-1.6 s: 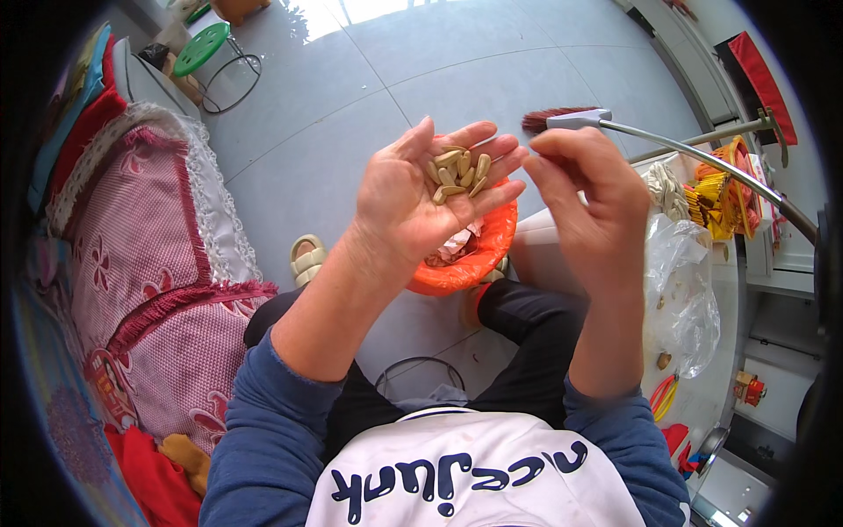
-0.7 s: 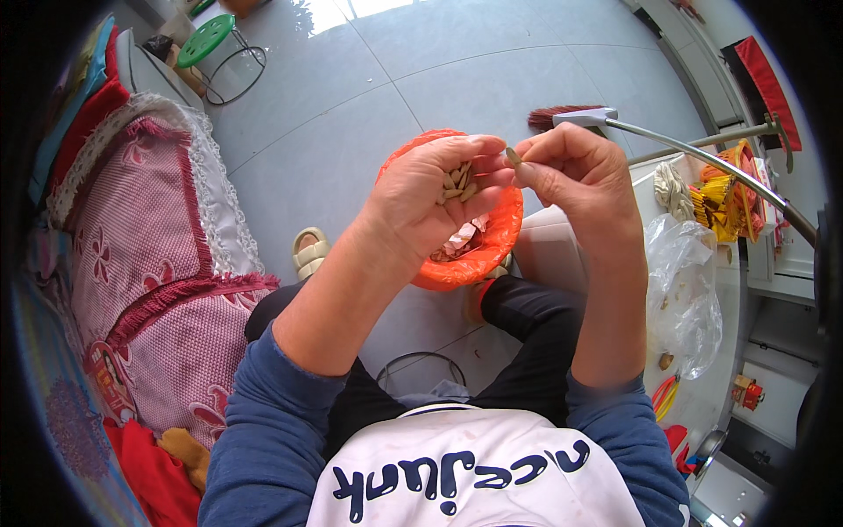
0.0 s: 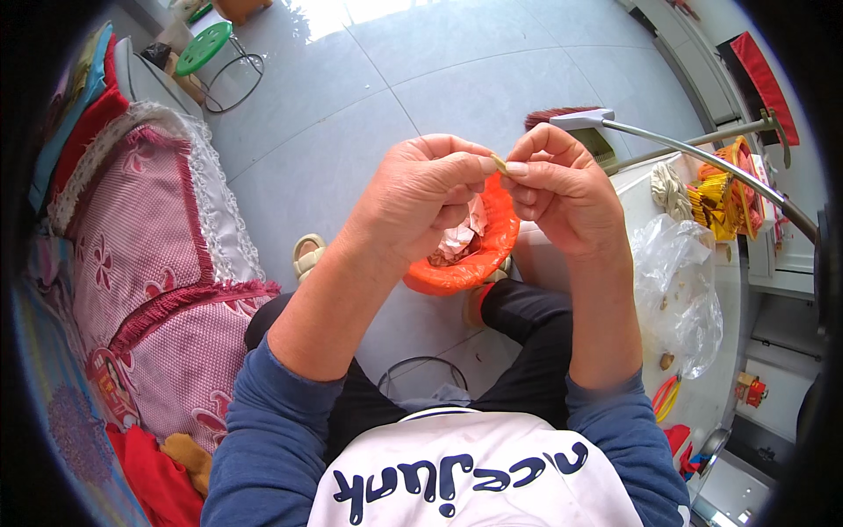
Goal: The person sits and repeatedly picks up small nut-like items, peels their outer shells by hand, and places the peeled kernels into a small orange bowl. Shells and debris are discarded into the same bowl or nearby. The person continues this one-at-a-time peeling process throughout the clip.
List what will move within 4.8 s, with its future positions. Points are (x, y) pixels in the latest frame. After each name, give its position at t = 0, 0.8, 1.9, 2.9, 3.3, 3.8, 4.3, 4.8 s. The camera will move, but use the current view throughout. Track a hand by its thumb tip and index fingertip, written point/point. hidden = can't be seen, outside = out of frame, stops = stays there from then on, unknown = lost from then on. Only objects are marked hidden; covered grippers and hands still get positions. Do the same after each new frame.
tan seed: (499, 163) (477, 154) (478, 153) hidden hidden hidden (472, 157) (478, 156)
left hand: (490, 156)/(491, 163) (474, 149)/(461, 160) (472, 151)/(471, 154) (472, 173)/(471, 174) (471, 168)/(472, 171) (465, 166)/(468, 175) (462, 157)/(463, 165) (467, 152)/(458, 160)
right hand: (518, 165)/(520, 157) (483, 162)/(481, 152) (486, 161)/(483, 159) (486, 176)/(483, 166) (480, 175)/(480, 164) (480, 170)/(481, 165) (481, 161)/(481, 158) (495, 147)/(496, 143)

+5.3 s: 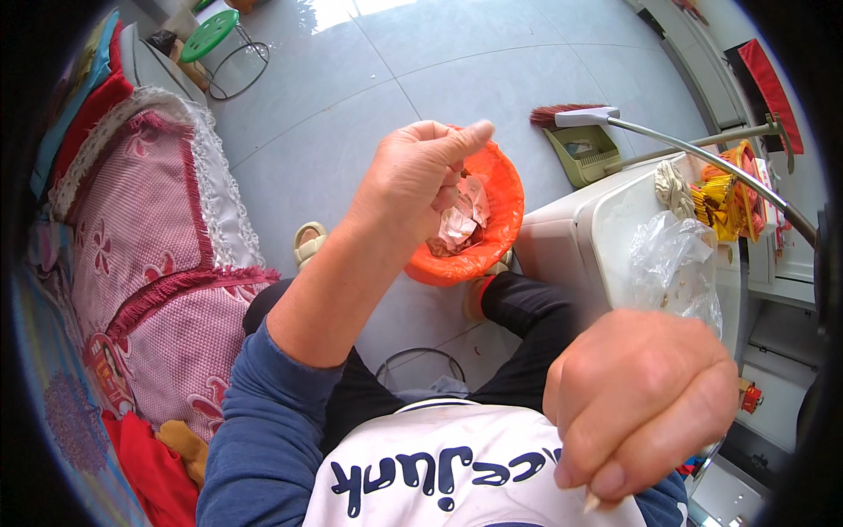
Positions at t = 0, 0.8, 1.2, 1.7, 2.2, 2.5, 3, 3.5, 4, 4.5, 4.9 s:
handful of tan seeds: hidden (466, 162) (461, 179) (461, 179) hidden hidden hidden hidden hidden hidden hidden
tan seed: hidden hidden hidden (476, 152) (505, 130) (497, 135) (490, 145) (483, 136) (479, 138) (497, 133) (477, 137)
left hand: (474, 120)/(467, 144) (419, 101)/(504, 123) (431, 110)/(515, 139) (447, 122)/(501, 137) (480, 137)/(493, 144) (493, 138)/(498, 138) (481, 145)/(485, 148) (479, 138)/(475, 146) (471, 137)/(465, 146) (481, 138)/(478, 144) (471, 137)/(471, 140)
right hand: (625, 486)/(606, 479) (541, 167)/(542, 161) (482, 174)/(468, 157) (482, 163)/(477, 146) (520, 128)/(518, 124) (514, 133)/(514, 130) (507, 139)/(507, 138) (488, 150)/(482, 136) (488, 147)/(490, 136) (507, 140)/(507, 130) (488, 148)/(487, 133)

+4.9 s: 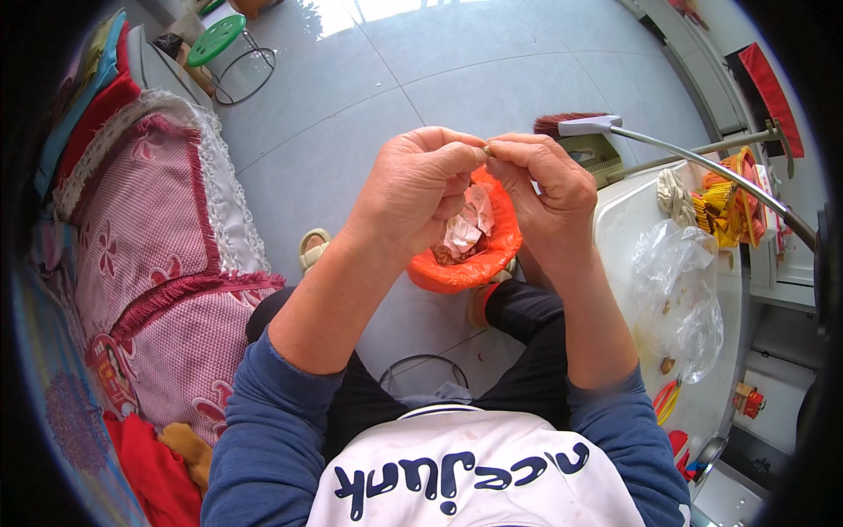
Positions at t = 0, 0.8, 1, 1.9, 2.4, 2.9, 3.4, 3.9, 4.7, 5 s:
tan seed: (486, 149) (498, 167) (546, 162) hidden hidden hidden hidden hidden hidden hidden
tan seed: hidden hidden hidden hidden hidden (492, 175) (503, 156) (494, 160) (484, 157) (501, 155)
left hand: (481, 149)/(480, 152) (486, 164)/(482, 173) (490, 164)/(480, 170) (426, 119)/(500, 138) (430, 124)/(501, 148) (458, 140)/(493, 153) (496, 151)/(499, 159) (489, 157)/(485, 163) (482, 156)/(478, 165) (476, 154)/(469, 163)
right hand: (496, 160)/(495, 145) (508, 152)/(509, 145) (550, 174)/(549, 167) (543, 157)/(536, 147) (494, 184)/(495, 174) (502, 175)/(507, 173) (515, 160)/(516, 155) (511, 160)/(509, 156) (492, 164)/(489, 155) (509, 155)/(506, 151)

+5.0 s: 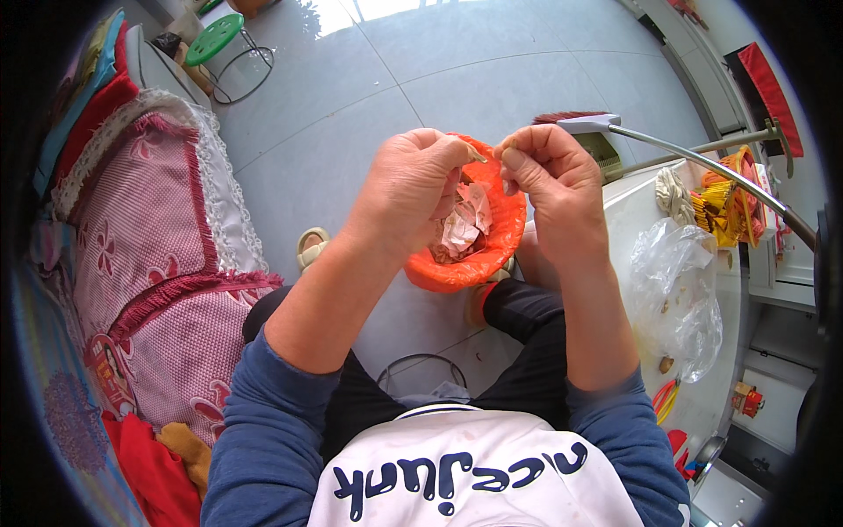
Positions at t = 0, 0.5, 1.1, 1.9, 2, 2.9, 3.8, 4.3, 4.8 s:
handful of tan seeds: hidden hidden hidden hidden hidden hidden (466, 195) (457, 193) (448, 182)
tan seed: (498, 153) (495, 156) (473, 162) (485, 162) (483, 163) (571, 246) hidden hidden hidden
left hand: (473, 153)/(466, 161) (484, 151)/(485, 160) (471, 156)/(467, 160) (482, 164)/(484, 167) (482, 165)/(482, 169) (461, 130)/(464, 154) (483, 135)/(502, 160) (430, 120)/(500, 165) (415, 115)/(486, 152)
right hand: (506, 153)/(503, 149) (513, 150)/(505, 151) (482, 167)/(482, 165) (495, 163)/(491, 163) (490, 168)/(487, 165) (558, 233)/(554, 222) (514, 161)/(512, 132) (519, 150)/(519, 128) (477, 191)/(480, 182)

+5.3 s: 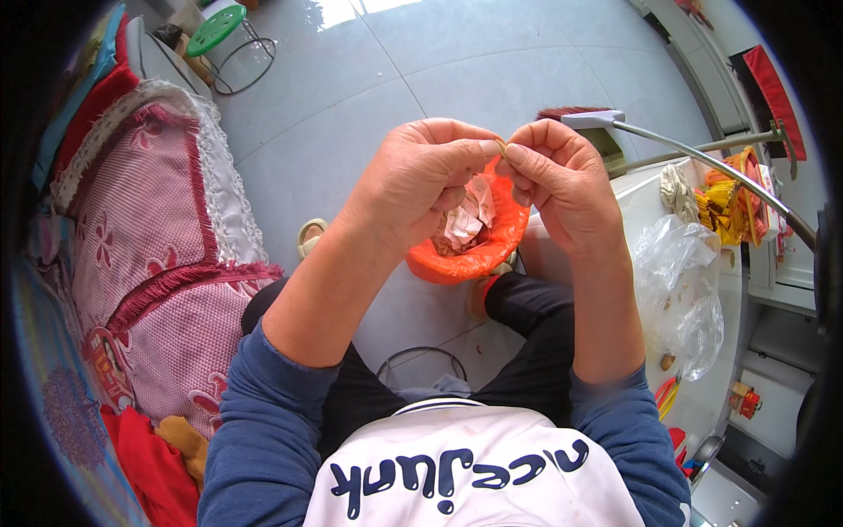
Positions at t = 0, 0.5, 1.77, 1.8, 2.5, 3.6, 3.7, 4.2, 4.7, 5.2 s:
handful of tan seeds: hidden hidden hidden hidden hidden hidden hidden (457, 151) (471, 156) (478, 158)
tan seed: (501, 146) (498, 153) (492, 136) (492, 135) (520, 117) hidden hidden hidden hidden hidden
left hand: (490, 144)/(496, 146) (490, 146)/(490, 148) (477, 128)/(482, 136) (478, 127)/(483, 135) (474, 129)/(483, 132) (475, 134)/(473, 138) (464, 125)/(469, 133) (409, 88)/(491, 108) (422, 91)/(518, 123) (422, 97)/(511, 123)
right hand: (515, 146)/(511, 145) (514, 148)/(510, 147) (501, 136)/(499, 128) (503, 134)/(501, 127) (522, 129)/(516, 116) (547, 162)/(556, 142) (573, 279)/(620, 259) (642, 496)/(606, 482) (479, 178)/(483, 163) (505, 147)/(502, 138)

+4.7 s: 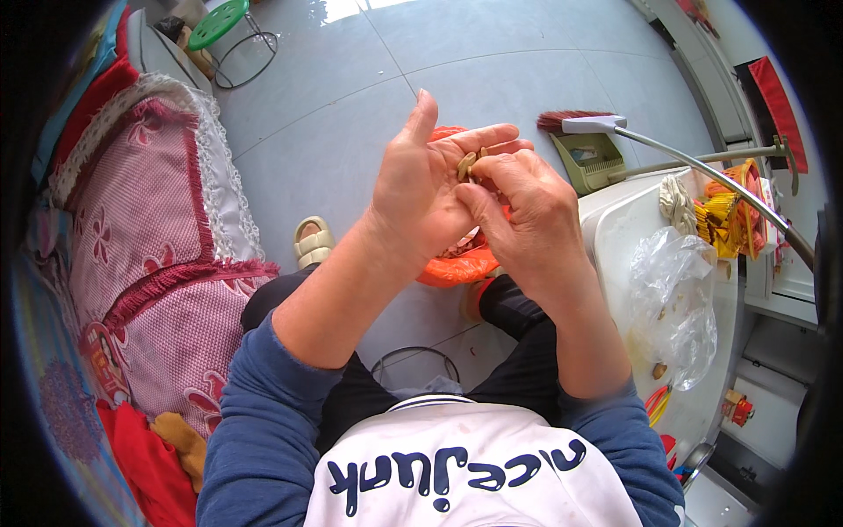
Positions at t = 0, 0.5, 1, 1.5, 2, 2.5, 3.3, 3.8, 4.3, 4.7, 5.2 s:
tan seed: hidden hidden hidden (478, 168) (508, 143) (500, 153) (493, 156) (484, 152) (490, 138) (499, 143) (482, 148)
left hand: (422, 97)/(518, 133) (421, 103)/(511, 132) (430, 104)/(527, 147) (430, 105)/(528, 149) (491, 148)/(496, 156) (493, 153)/(497, 155) (481, 152)/(469, 156) (480, 156)/(483, 162) (472, 132)/(470, 140) (488, 140)/(492, 146) (476, 145)/(472, 149)
right hand: (477, 189)/(481, 174) (504, 158)/(502, 148) (485, 177)/(469, 156) (493, 169)/(491, 160) (519, 147)/(517, 141) (514, 157)/(516, 153) (509, 151)/(501, 149) (496, 165)/(488, 152) (519, 147)/(515, 138) (507, 152)/(505, 150) (495, 158)/(497, 152)

